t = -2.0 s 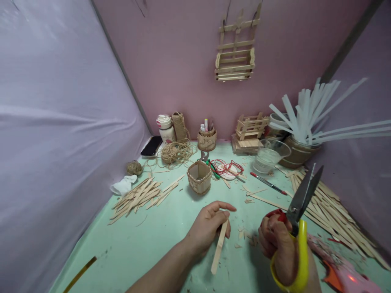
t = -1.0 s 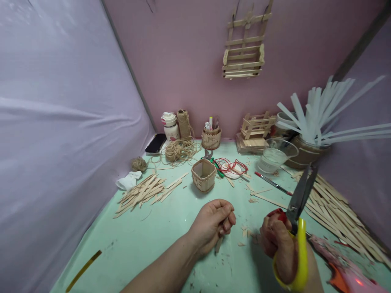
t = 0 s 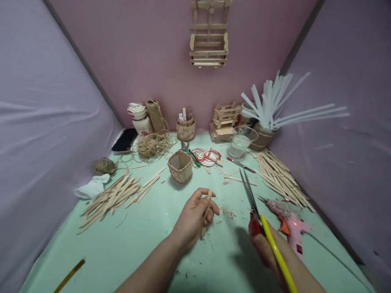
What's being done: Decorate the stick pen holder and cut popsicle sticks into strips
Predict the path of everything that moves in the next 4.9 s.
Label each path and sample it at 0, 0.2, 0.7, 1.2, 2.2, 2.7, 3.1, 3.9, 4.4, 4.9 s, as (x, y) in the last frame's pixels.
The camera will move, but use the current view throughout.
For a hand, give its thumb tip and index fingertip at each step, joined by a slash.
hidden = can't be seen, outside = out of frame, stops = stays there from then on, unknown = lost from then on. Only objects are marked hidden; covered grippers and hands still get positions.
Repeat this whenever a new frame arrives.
scissors with yellow and red handles: (257, 218) (253, 232) (248, 242) (249, 244) (249, 252) (251, 256) (250, 255) (267, 233) (287, 224) (267, 231)
wooden popsicle stick: (206, 213) (213, 218) (230, 241) (233, 246) (233, 256) (236, 264) (235, 262) (232, 227) (242, 244) (232, 245)
left hand: (213, 192)/(214, 196) (221, 199)/(220, 203) (238, 223)/(233, 223) (241, 225)/(235, 227) (243, 233)/(236, 237) (247, 240)/(238, 244) (244, 239)/(237, 242) (233, 217)/(226, 213) (243, 247)/(239, 237) (247, 238)/(238, 235)
right hand: (250, 229)/(252, 240) (246, 253)/(251, 256) (246, 277)/(253, 262) (247, 283)/(252, 263) (244, 274)/(255, 283) (244, 280)/(256, 288) (244, 270)/(259, 290) (247, 240)/(256, 250) (260, 232)/(268, 241) (253, 243)/(265, 251)

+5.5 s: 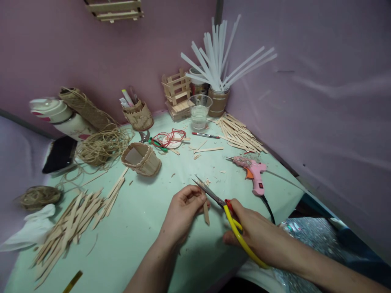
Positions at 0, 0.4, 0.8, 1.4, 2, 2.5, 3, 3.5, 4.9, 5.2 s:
scissors with yellow and red handles: (225, 206) (225, 206) (225, 207) (226, 209) (228, 212) (227, 214) (225, 211) (249, 143) (224, 148) (223, 149)
wooden popsicle stick: (206, 209) (209, 211) (209, 212) (211, 214) (215, 219) (215, 224) (214, 221) (204, 204) hidden hidden
left hand: (209, 193)/(205, 194) (212, 196)/(208, 196) (213, 197)/(208, 197) (214, 198)/(211, 198) (218, 201)/(213, 203) (220, 205)/(215, 209) (217, 202)/(213, 206) (209, 194)/(203, 191) (115, 187)/(115, 186) (118, 177)/(119, 176)
right hand: (223, 236)/(231, 219) (224, 239)/(231, 220) (227, 242)/(232, 221) (225, 244)/(231, 225) (225, 231)/(236, 234) (225, 230)/(234, 236) (223, 227)/(235, 233) (253, 145)/(233, 162) (214, 152)/(214, 166) (214, 151)/(212, 167)

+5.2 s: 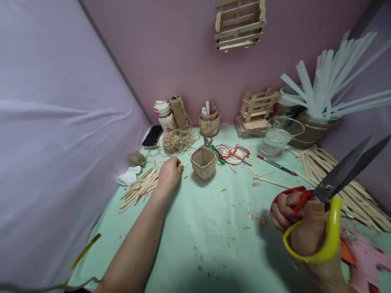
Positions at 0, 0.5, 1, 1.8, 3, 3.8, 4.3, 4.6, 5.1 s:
scissors with yellow and red handles: (323, 195) (318, 195) (300, 191) (273, 190) (298, 264) (286, 263) (286, 264) (285, 268) (284, 272)
wooden popsicle stick: hidden hidden (211, 181) (243, 232) (244, 231) (265, 260) (266, 261) (265, 265) (267, 273)
left hand: (181, 166)/(181, 165) (179, 166)/(181, 166) (207, 171)/(205, 169) (258, 225)/(252, 224) (258, 222)/(257, 225) (272, 242)/(265, 240) (274, 242)/(265, 240) (274, 245)/(266, 243) (276, 253)/(267, 249)
right hand: (306, 192)/(293, 208) (299, 193)/(290, 209) (271, 191)/(279, 213) (251, 200)/(260, 201) (290, 289)/outside outside/(289, 289) outside outside (278, 291)/outside

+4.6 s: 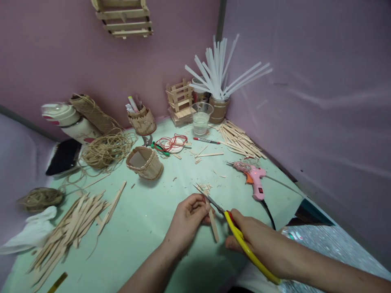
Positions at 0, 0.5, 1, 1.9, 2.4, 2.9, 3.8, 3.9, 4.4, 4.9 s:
scissors with yellow and red handles: (225, 213) (226, 216) (226, 217) (226, 217) (227, 214) (247, 192) (281, 190) (281, 190) (278, 190) (281, 186)
wooden popsicle stick: (213, 221) (215, 226) (214, 228) (214, 228) (215, 227) (212, 205) (240, 191) (241, 191) (238, 191) (240, 189)
left hand: (213, 203)/(211, 205) (216, 208)/(213, 209) (218, 211)/(215, 214) (217, 211)/(215, 213) (218, 211)/(214, 213) (207, 197)/(203, 200) (216, 185)/(219, 185) (217, 185)/(220, 185) (216, 184)/(220, 184) (219, 188)/(222, 190)
right hand: (223, 241)/(232, 233) (225, 232)/(235, 237) (223, 236)/(238, 242) (221, 230)/(238, 242) (224, 226)/(240, 236) (232, 211)/(242, 212) (253, 200)/(265, 203) (255, 199)/(266, 204) (254, 200)/(264, 202) (255, 197)/(266, 199)

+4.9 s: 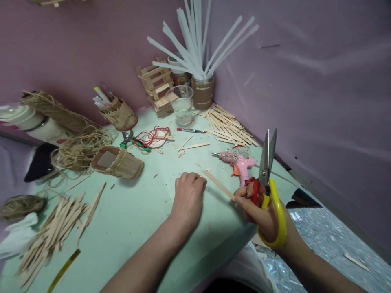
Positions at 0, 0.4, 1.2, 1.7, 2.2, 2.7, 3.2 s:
scissors with yellow and red handles: (265, 181) (269, 180) (218, 182) (201, 193) (195, 196) (195, 202) (195, 205)
wooden popsicle stick: (220, 186) (221, 183) (194, 207) (173, 205) (171, 202) (175, 212) (178, 217)
left hand: (202, 183)/(206, 185) (199, 187)/(207, 187) (192, 205)/(198, 204) (177, 195)/(176, 191) (172, 192)/(174, 191) (174, 193)/(175, 197) (177, 196)/(179, 201)
right hand: (235, 194)/(248, 196) (236, 194)/(254, 195) (206, 201)/(213, 199) (194, 211)/(207, 214) (188, 214)/(201, 216) (194, 234)/(200, 220) (194, 237)/(203, 225)

